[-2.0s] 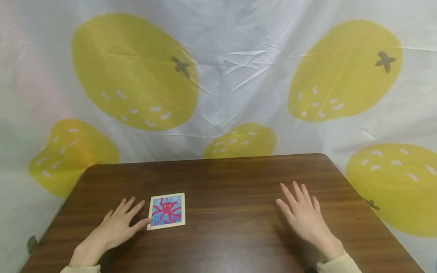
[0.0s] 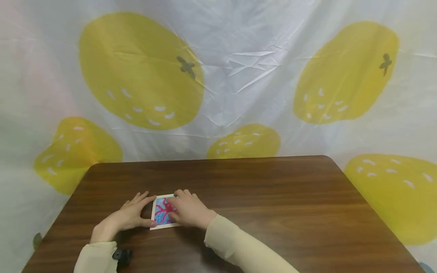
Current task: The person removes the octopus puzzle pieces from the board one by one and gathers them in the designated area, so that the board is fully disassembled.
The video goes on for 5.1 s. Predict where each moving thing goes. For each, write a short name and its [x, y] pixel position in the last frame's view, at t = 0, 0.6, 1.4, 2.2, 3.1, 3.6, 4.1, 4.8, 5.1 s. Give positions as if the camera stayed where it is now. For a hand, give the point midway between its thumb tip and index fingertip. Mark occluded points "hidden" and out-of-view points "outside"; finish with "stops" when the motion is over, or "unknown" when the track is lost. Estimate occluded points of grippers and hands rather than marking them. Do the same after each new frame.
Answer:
blue and red puzzle piece: [160, 202] [160, 202] [160, 202] [159, 201] [179, 183] [206, 176] [226, 177] [228, 182] [228, 182]
right hand: [174, 203] [167, 200] [166, 201] [166, 199] [186, 177] [210, 170] [230, 172] [232, 176] [232, 172]

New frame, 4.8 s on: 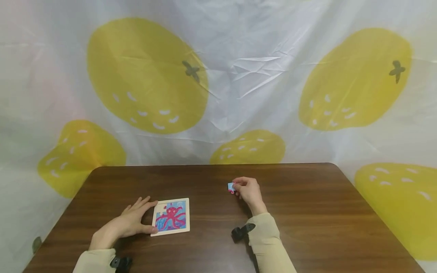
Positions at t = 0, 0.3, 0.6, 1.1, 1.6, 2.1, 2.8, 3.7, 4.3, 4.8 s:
right hand: [235, 181] [235, 177] [236, 177] [231, 177] [217, 175] [198, 185] [179, 199] [179, 206] stops

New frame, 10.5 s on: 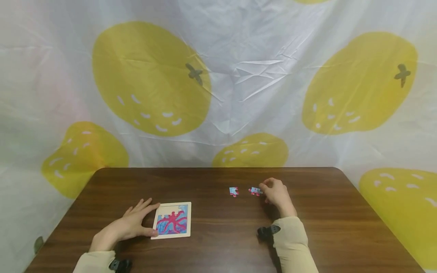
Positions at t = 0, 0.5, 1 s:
right hand: [261, 181] [250, 174] [233, 177]

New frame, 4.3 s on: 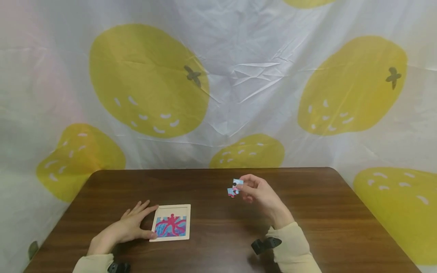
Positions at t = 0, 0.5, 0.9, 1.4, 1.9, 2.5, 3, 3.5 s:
blue and red puzzle piece: [238, 184] [268, 188] [276, 193] stops
right hand: [239, 182] [267, 187] [275, 189] [276, 189] [285, 186] [279, 191] [246, 200] [205, 206]

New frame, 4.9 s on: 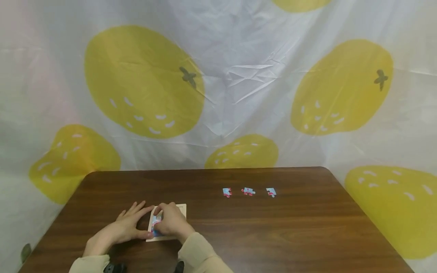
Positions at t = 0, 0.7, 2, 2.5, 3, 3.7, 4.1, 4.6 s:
right hand: [161, 217] [163, 212] [161, 213] [160, 214] [161, 213] [161, 212] [160, 210] [167, 204]

